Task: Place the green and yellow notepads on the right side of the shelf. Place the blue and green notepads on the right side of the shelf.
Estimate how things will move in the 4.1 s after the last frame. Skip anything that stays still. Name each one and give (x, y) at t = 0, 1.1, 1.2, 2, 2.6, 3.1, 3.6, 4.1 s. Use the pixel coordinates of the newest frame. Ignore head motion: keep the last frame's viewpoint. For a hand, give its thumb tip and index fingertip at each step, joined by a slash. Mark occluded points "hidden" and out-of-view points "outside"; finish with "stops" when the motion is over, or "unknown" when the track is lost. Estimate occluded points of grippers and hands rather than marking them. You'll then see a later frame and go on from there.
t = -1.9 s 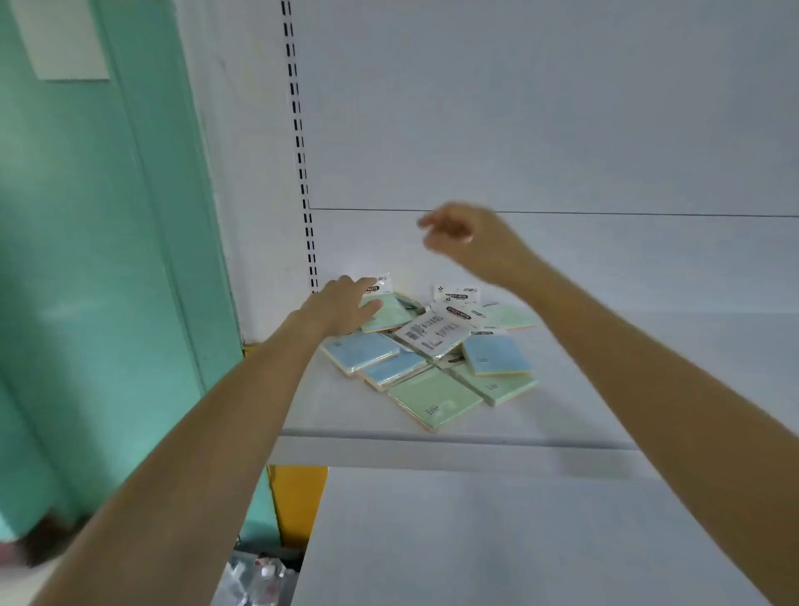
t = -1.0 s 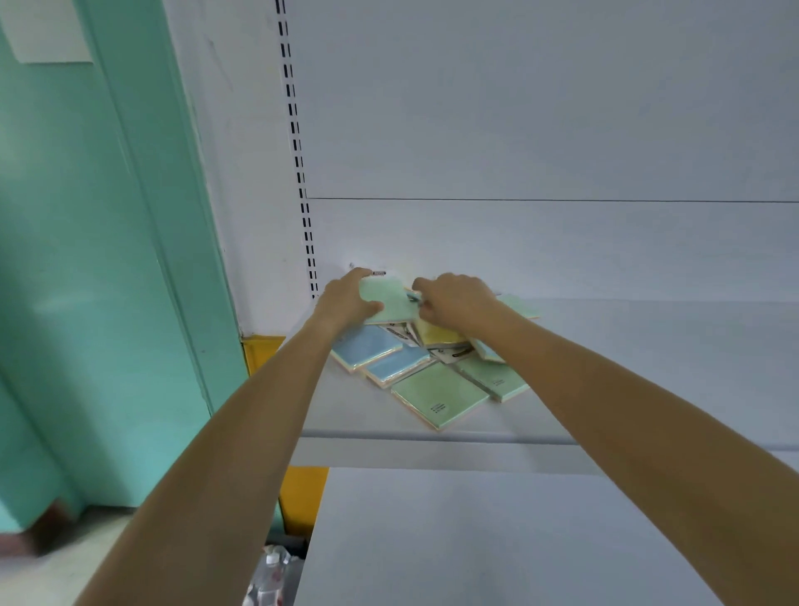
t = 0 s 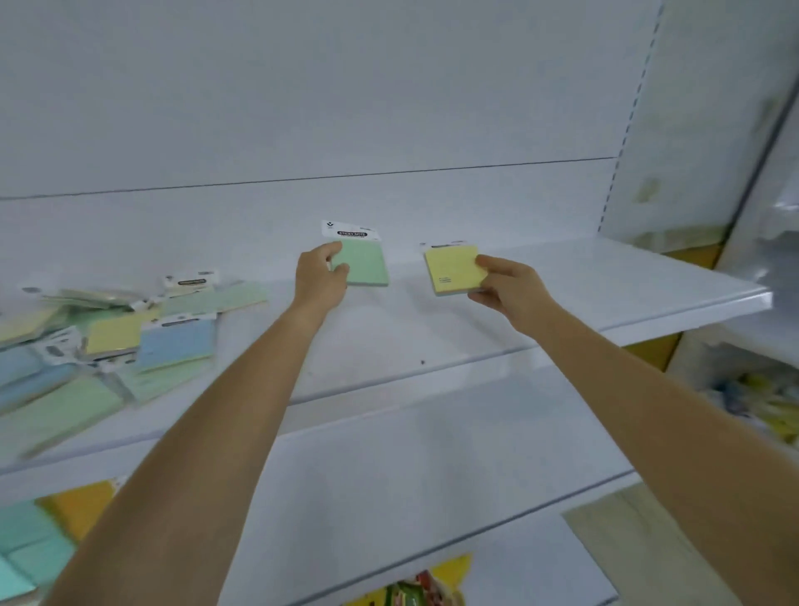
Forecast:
green notepad: (361, 261) (595, 234) (594, 236) (603, 241) (598, 245) hidden hidden hidden
yellow notepad: (454, 267) (617, 245) (613, 247) (618, 242) (634, 239) stops
blue notepad: (176, 342) (176, 342) (176, 342) (176, 342) (176, 342) (176, 342) (197, 336) (118, 314)
green notepad: (190, 304) (190, 304) (190, 304) (190, 304) (190, 304) (190, 304) (194, 300) (226, 297)
left hand: (342, 268)/(336, 248) (559, 244)/(558, 248) (557, 246)/(550, 252) (564, 259)/(553, 251) (421, 263)/(401, 250) (153, 365)/(138, 348) (203, 337)/(164, 307) (96, 317)/(97, 294)
right hand: (479, 282)/(472, 262) (644, 239)/(629, 238) (640, 243)/(629, 251) (620, 247)/(626, 242) (478, 261)/(458, 243) (267, 327)/(250, 313) (203, 298)/(214, 285) (245, 289)/(232, 277)

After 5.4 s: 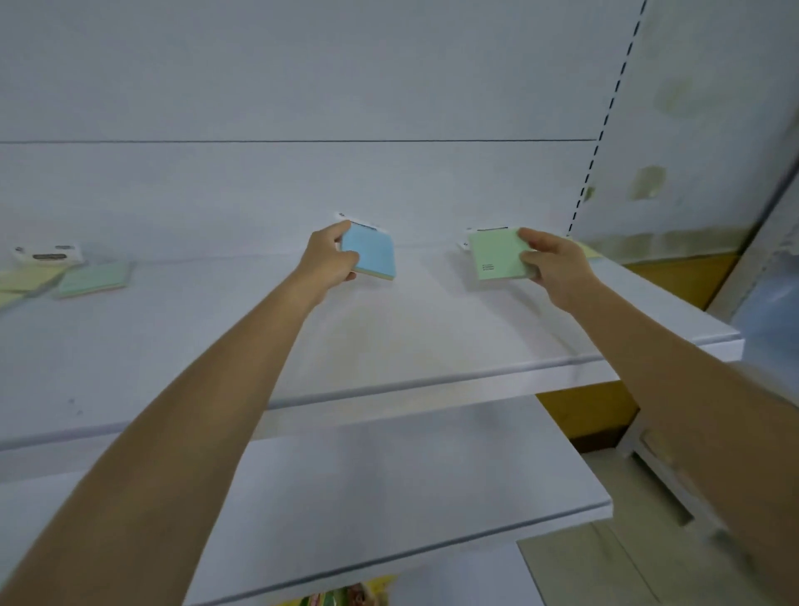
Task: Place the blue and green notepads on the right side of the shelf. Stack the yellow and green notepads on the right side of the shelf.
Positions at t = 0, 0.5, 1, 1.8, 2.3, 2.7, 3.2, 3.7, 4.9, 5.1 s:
blue notepad: (370, 251) (405, 242) (403, 259) (403, 263) (396, 264) stops
yellow notepad: outside outside outside outside outside outside outside outside outside (79, 254)
green notepad: (94, 279) (94, 279) (94, 279) (94, 279) (94, 279) (94, 279) (93, 277) (105, 278) (139, 283) (213, 265)
left hand: (355, 253)/(353, 222) (392, 244)/(389, 222) (394, 259)/(384, 250) (405, 265)/(383, 259) (288, 235)/(273, 216) outside outside outside outside (52, 254)/(59, 216)
right hand: (523, 258)/(517, 236) (521, 243)/(515, 228) (503, 250)/(501, 248) (502, 249)/(507, 243) (373, 229)/(368, 204) (120, 298)/(120, 274) (68, 271)/(99, 255) (80, 285)/(108, 258) (165, 289)/(161, 263) (241, 278)/(236, 247)

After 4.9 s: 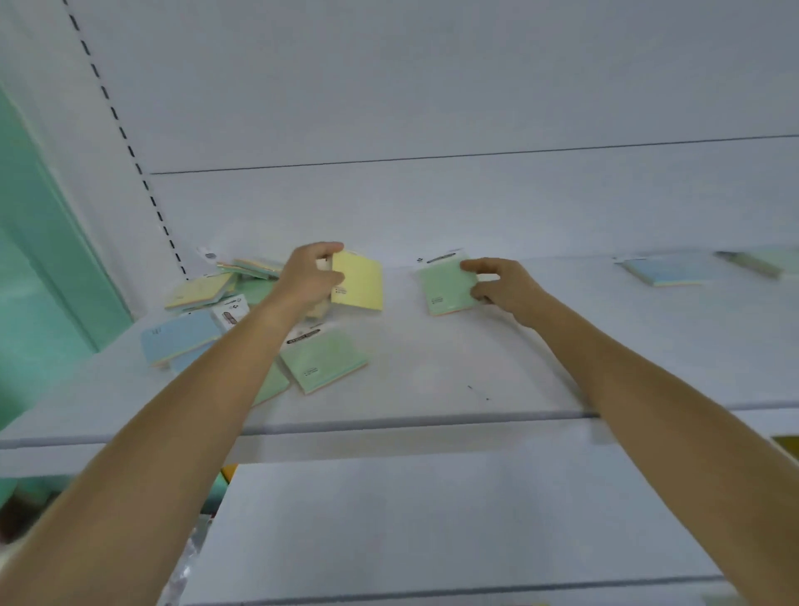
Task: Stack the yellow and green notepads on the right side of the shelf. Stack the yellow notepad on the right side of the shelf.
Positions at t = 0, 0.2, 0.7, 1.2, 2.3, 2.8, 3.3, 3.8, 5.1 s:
yellow notepad: (357, 280) (430, 259) (651, 262) (726, 240) outside outside outside outside outside
green notepad: (448, 286) (527, 271) (762, 269) outside outside stops
left hand: (339, 279)/(341, 249) (410, 259)/(409, 226) (636, 258)/(626, 227) (709, 238)/(704, 211) outside outside outside outside (259, 310)/(253, 297)
right hand: (476, 293)/(463, 269) (558, 284)/(544, 255) outside/(786, 254) outside outside outside outside outside (346, 282)/(341, 272)

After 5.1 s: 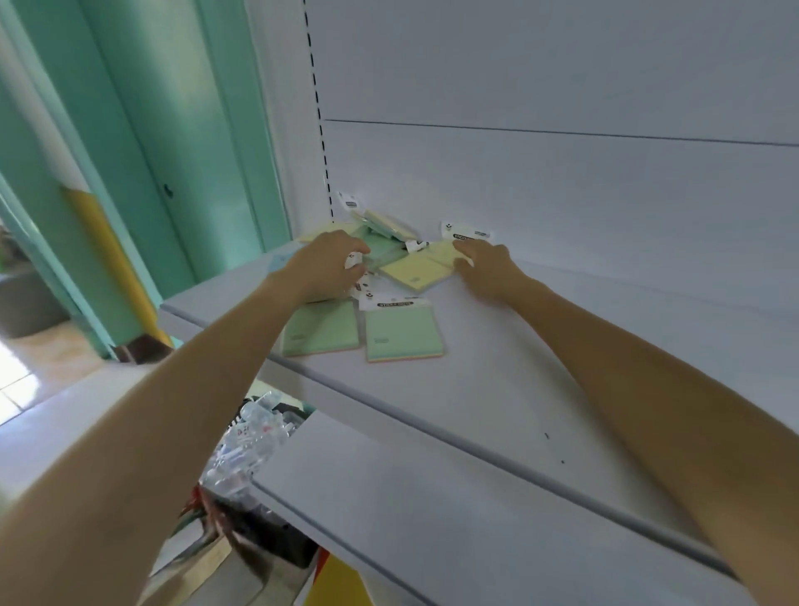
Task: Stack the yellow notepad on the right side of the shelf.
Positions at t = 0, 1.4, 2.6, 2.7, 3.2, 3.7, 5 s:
yellow notepad: (320, 232) (324, 230) outside outside outside outside outside
yellow notepad: (447, 254) (483, 252) outside outside outside outside hidden
left hand: (361, 265)/(363, 250) (310, 228)/(323, 219) outside outside outside outside outside
right hand: (456, 262)/(457, 250) (495, 267)/(492, 239) outside outside unknown

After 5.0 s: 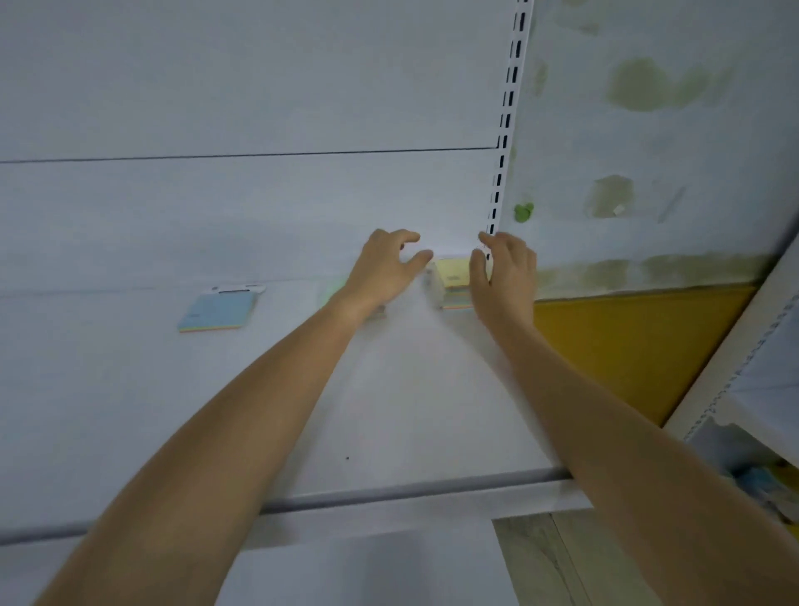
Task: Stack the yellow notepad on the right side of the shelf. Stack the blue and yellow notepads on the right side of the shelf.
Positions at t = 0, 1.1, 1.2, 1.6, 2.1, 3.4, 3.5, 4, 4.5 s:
blue notepad: outside outside outside outside outside outside outside (160, 305) (214, 308)
yellow notepad: outside outside outside outside outside (0, 398) (55, 407) (230, 362) (301, 296)
left hand: (429, 250)/(417, 235) outside outside outside outside outside outside (127, 298)/(140, 280) (188, 300)/(200, 293)
right hand: (480, 252)/(483, 236) outside outside outside outside (3, 422)/(39, 358) (74, 428)/(79, 363) (255, 371)/(257, 317) (328, 304)/(321, 262)

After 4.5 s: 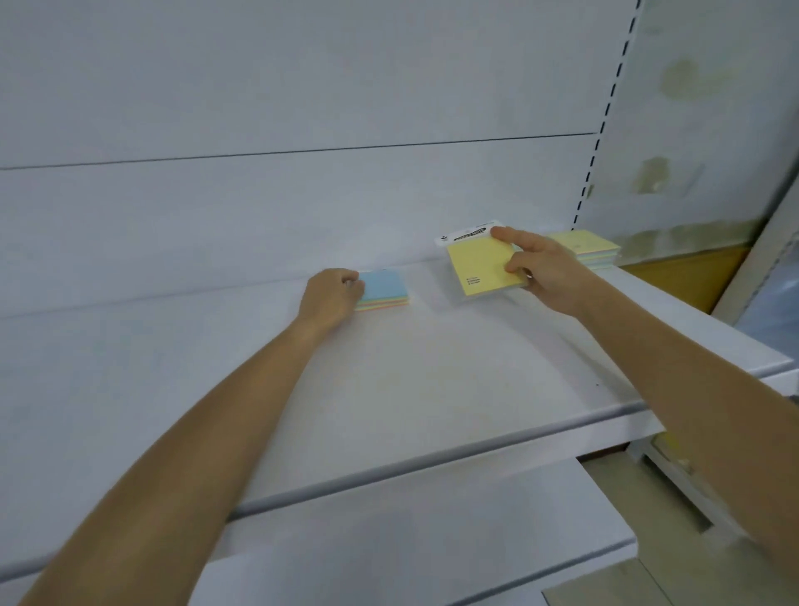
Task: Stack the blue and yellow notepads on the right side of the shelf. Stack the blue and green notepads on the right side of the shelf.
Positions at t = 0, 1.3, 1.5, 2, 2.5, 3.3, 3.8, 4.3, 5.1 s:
yellow notepad: (486, 264) (569, 237) (568, 237) (581, 236) stops
blue notepad: outside outside outside outside outside outside outside outside (232, 324)
green notepad: outside outside outside outside outside outside outside outside (383, 353)
left hand: (358, 280)/(354, 275) (506, 260)/(492, 256) (499, 267)/(490, 261) (441, 247)/(425, 237) (22, 424)/(21, 392) outside outside outside (180, 315)/(193, 277)
right hand: (507, 269)/(487, 235) (595, 232)/(579, 237) (588, 233)/(573, 234) (485, 237)/(475, 213) (106, 352)/(101, 324) outside outside outside (417, 360)/(411, 311)

